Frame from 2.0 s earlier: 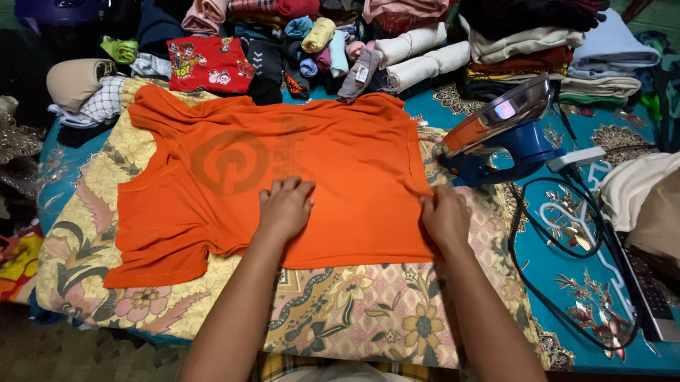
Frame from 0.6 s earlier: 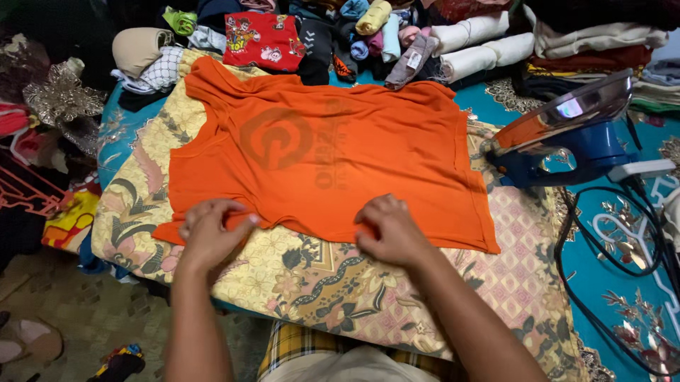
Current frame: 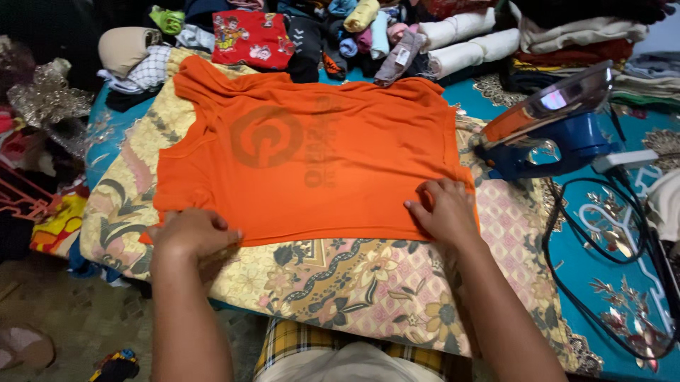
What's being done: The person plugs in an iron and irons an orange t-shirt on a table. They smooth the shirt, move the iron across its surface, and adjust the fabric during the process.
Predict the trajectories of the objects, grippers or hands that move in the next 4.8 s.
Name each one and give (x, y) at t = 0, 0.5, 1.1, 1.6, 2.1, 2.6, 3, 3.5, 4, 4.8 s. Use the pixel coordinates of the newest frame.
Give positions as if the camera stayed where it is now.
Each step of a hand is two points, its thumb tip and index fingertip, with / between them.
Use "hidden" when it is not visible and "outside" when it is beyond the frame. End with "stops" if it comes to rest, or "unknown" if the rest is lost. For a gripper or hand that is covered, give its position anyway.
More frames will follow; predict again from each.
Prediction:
blue and chrome clothes iron: (552, 127) (552, 127) (548, 129) (483, 170) (425, 227) (405, 230) (373, 231) (400, 229) (310, 231) (332, 231)
left hand: (229, 237)/(218, 235) (228, 196)/(197, 182) (322, 193)/(288, 163) (332, 206)/(326, 190) (277, 196)/(268, 189) (248, 245)/(245, 232) (241, 244)/(241, 241) (234, 229)/(239, 214) (211, 221)/(180, 207) (217, 195)/(192, 174)
right hand: (412, 203)/(424, 192) (456, 206)/(481, 210) (536, 156)/(546, 154) (487, 165)/(503, 151) (413, 234)/(416, 208) (400, 238)/(401, 207) (362, 239)/(364, 209) (397, 238)/(398, 207) (297, 240)/(305, 212) (313, 239)/(320, 213)

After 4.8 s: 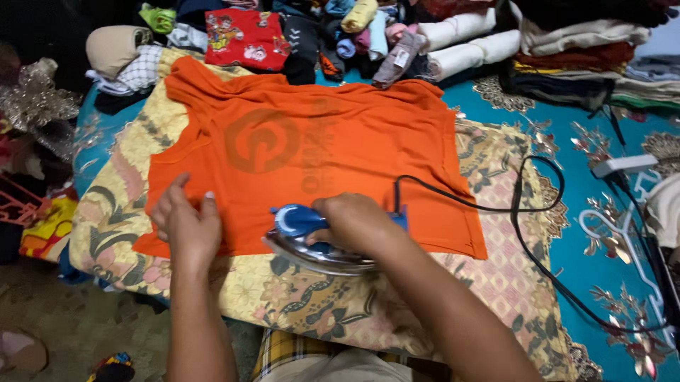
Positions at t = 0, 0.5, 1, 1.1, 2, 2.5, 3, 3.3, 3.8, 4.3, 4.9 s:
blue and chrome clothes iron: (331, 239) (457, 233) (427, 230) (425, 227) (315, 237) (413, 230) (422, 227) (360, 218) (405, 218) (477, 231) (418, 220)
left hand: (213, 198)/(186, 177) (312, 222)/(295, 192) (287, 207)/(257, 173) (296, 228)/(266, 188) (202, 191)/(219, 192) (271, 188)/(268, 183) (270, 182)/(282, 177) (240, 182)/(244, 181) (243, 188)/(233, 185) (272, 196)/(252, 185) (300, 203)/(292, 193)
right hand: (311, 245)/(319, 217) (447, 235)/(457, 215) (418, 235)/(424, 211) (422, 235)/(421, 208) (293, 246)/(302, 219) (401, 232)/(403, 205) (412, 234)/(419, 210) (336, 218)/(349, 192) (391, 215)/(395, 178) (467, 225)/(475, 208) (402, 219)/(412, 201)

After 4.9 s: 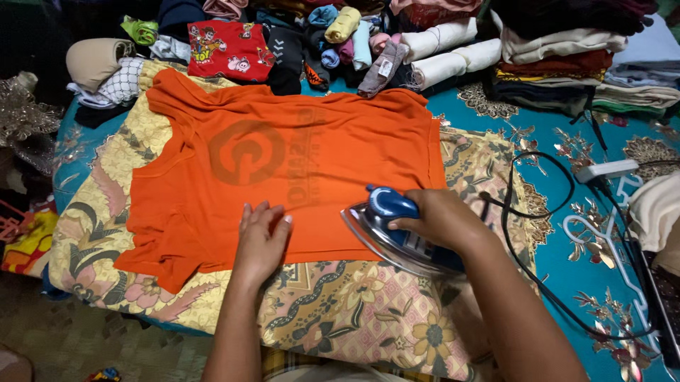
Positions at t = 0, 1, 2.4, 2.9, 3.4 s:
blue and chrome clothes iron: (408, 231) (346, 242) (311, 235) (416, 231) (445, 240)
left hand: (289, 218)/(281, 207) (232, 205)/(243, 221) (165, 217)/(202, 203) (247, 213)/(244, 203) (256, 223)/(250, 223)
right hand: (392, 231)/(402, 212) (324, 247)/(330, 217) (288, 243)/(296, 216) (398, 225)/(412, 205) (437, 242)/(444, 219)

